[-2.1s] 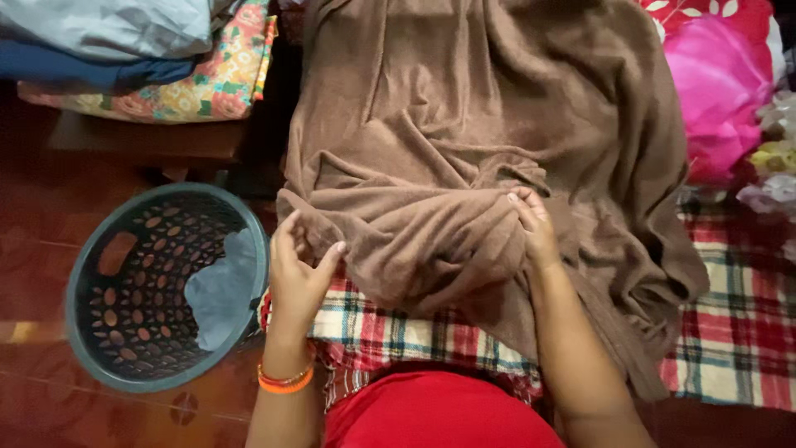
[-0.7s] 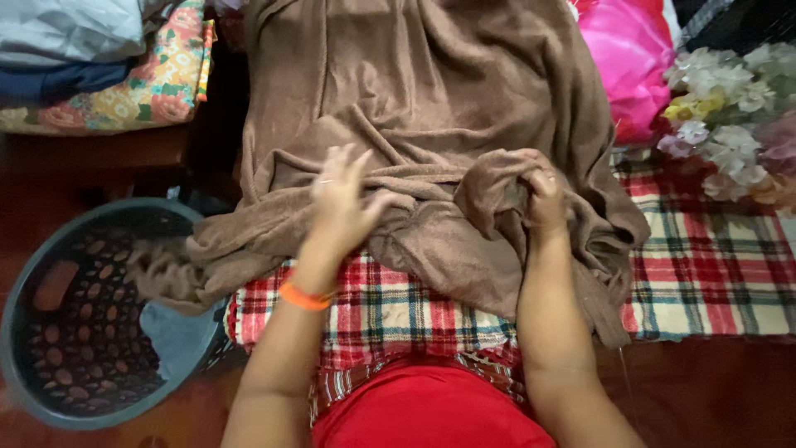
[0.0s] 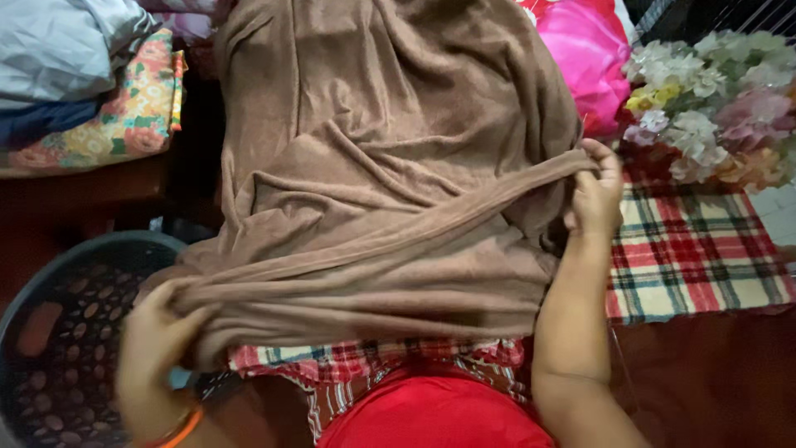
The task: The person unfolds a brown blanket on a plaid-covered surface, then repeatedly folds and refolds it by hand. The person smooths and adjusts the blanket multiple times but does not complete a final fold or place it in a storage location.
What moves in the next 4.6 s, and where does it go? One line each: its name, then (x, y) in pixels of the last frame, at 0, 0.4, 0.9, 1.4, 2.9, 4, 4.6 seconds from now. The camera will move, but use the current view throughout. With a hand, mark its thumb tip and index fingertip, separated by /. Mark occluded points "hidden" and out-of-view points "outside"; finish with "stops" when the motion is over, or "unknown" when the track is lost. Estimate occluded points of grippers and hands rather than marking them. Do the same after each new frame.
brown fleece blanket: (392, 180) (385, 187) (381, 179) (389, 167) (382, 162) (388, 166) (384, 182)
left hand: (217, 307)/(197, 276) (417, 267)/(412, 212) (394, 298)/(401, 254) (343, 173)/(340, 161) (387, 158)/(377, 144) (314, 171)/(292, 188) (348, 156)/(308, 128)
right hand: (576, 165)/(584, 145) (474, 205)/(468, 200) (586, 113)/(587, 109) (522, 123)/(531, 113) (569, 165)/(580, 166) (532, 135)/(535, 140) (468, 157)/(473, 152)

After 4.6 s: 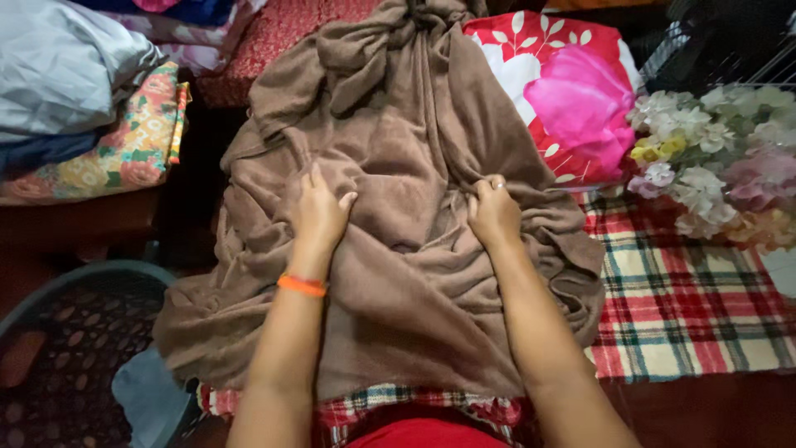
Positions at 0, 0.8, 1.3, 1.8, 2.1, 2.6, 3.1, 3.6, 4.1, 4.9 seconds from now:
brown fleece blanket: (386, 218) (397, 247) (388, 243) (392, 246) (395, 250) (387, 252) (385, 260) (372, 274) (359, 269) (362, 253)
left hand: (352, 191)/(314, 163) (246, 257)/(223, 243) (367, 221)/(376, 207) (207, 267)/(216, 255) (377, 208)/(381, 186) (256, 208)/(256, 203) (374, 212)/(381, 195) (429, 222)/(435, 220) (428, 251)/(440, 245) (417, 230)/(424, 223)
right hand: (469, 196)/(474, 191) (589, 193)/(595, 184) (477, 201)/(484, 191) (568, 189)/(575, 179) (484, 173)/(491, 165) (513, 179)/(518, 173) (466, 212)/(466, 201) (473, 219)/(470, 207) (449, 207)/(450, 192) (454, 148)/(459, 141)

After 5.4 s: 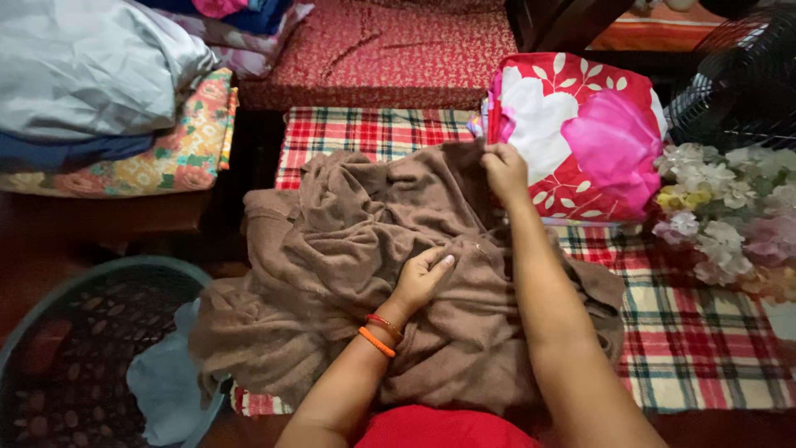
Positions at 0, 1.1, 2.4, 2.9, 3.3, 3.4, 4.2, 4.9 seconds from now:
brown fleece blanket: (398, 274) (395, 300) (419, 294) (410, 305) (414, 304) (421, 292) (420, 278) (417, 279)
left hand: (451, 258)/(457, 247) (472, 259)/(481, 236) (388, 276)/(369, 268) (446, 243)/(444, 230) (403, 280)/(387, 263) (368, 282)/(349, 269) (405, 272)/(415, 255) (320, 261)/(318, 256)
right hand: (485, 154)/(484, 149) (547, 240)/(551, 220) (705, 169)/(718, 167) (440, 251)/(436, 212) (515, 212)/(513, 200) (560, 190)/(560, 183) (477, 228)/(476, 195) (539, 206)/(527, 201)

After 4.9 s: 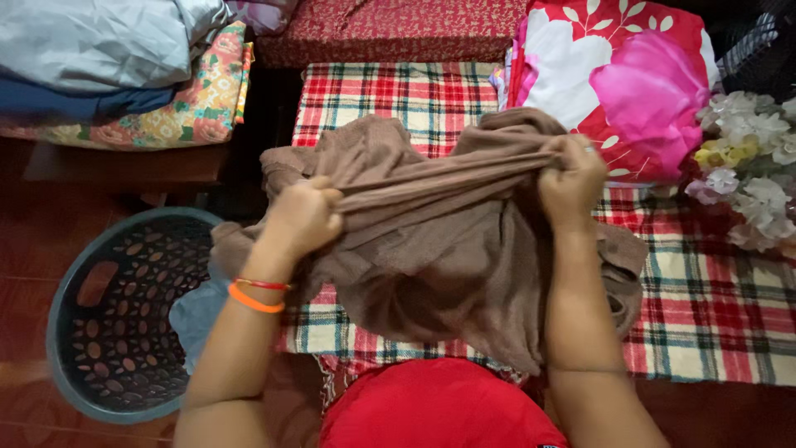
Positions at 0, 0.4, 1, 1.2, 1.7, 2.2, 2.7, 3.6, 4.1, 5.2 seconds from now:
brown fleece blanket: (429, 230) (424, 216) (439, 232) (441, 233) (440, 228) (437, 227) (439, 227) (464, 214) (451, 233) (468, 239)
left hand: (333, 211)/(332, 206) (227, 134)/(227, 128) (372, 251)/(370, 226) (376, 250)/(380, 223) (313, 236)/(315, 216) (319, 232)/(330, 229) (33, 235)/(33, 210) (192, 158)/(195, 145) (257, 159)/(253, 122) (389, 170)/(394, 156)
right hand: (561, 155)/(548, 150) (647, 141)/(641, 123) (481, 195)/(470, 164) (437, 207)/(418, 178) (458, 186)/(450, 164) (437, 192)/(434, 172) (658, 128)/(662, 133) (775, 174)/outside (652, 219)/(669, 182) (713, 197)/(738, 183)

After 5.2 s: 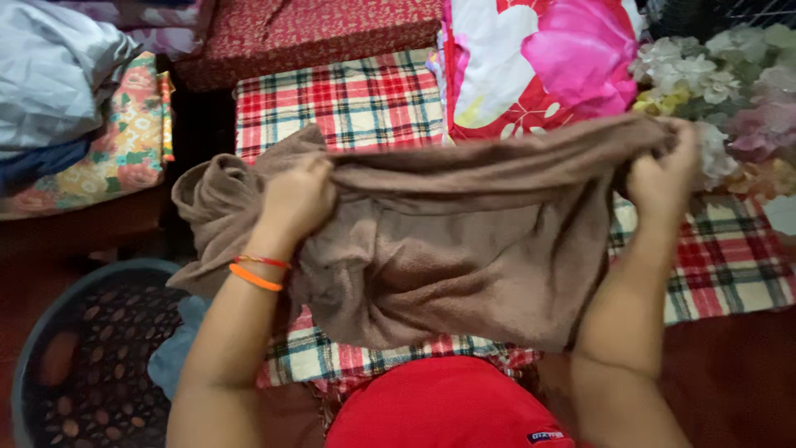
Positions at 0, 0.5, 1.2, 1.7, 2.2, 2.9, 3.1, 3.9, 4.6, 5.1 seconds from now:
brown fleece blanket: (423, 230) (398, 231) (389, 186) (375, 205) (437, 139) (377, 187) (347, 159) (359, 125) (378, 121) (372, 135)
left hand: (328, 180)/(329, 164) (302, 175)/(303, 149) (250, 183)/(250, 179) (276, 210)/(273, 200) (370, 228)/(387, 215) (278, 210)/(312, 217) (260, 195)/(285, 192) (253, 143)/(279, 136) (286, 179)/(301, 173) (260, 190)/(276, 186)
right hand: (639, 140)/(658, 122) (525, 221)/(543, 182) (548, 98)/(555, 66) (491, 167)/(507, 134) (565, 42)/outside outside unknown

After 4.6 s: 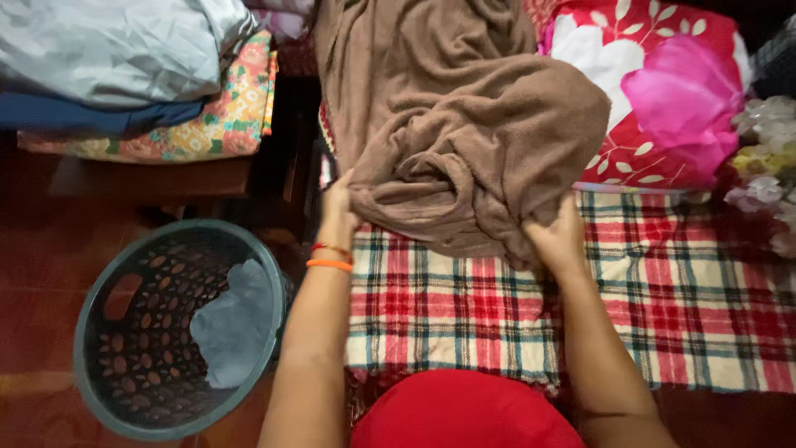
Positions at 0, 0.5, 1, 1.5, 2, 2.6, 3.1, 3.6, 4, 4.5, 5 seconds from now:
brown fleece blanket: (454, 124) (446, 138) (445, 147) (448, 161) (443, 165) (434, 155) (427, 162) (436, 137) (442, 128) (438, 123) (415, 151)
left hand: (350, 164)/(364, 160) (327, 171)/(341, 170) (297, 157)/(321, 152) (292, 180)/(327, 161) (332, 190)/(345, 179) (356, 233)/(358, 214) (279, 208)/(290, 198) (228, 169)/(262, 151) (229, 160)/(255, 145) (227, 172)/(252, 161) (128, 214)/(143, 193)
right hand: (527, 219)/(558, 178) (567, 223)/(580, 203) (654, 219)/(618, 190) (601, 214)/(601, 193) (610, 200)/(621, 172) (575, 222)/(592, 200) (642, 207)/(676, 194) (686, 145)/(699, 124) (650, 111)/(703, 87) (523, 207)/(534, 192) (685, 151)/(673, 135)

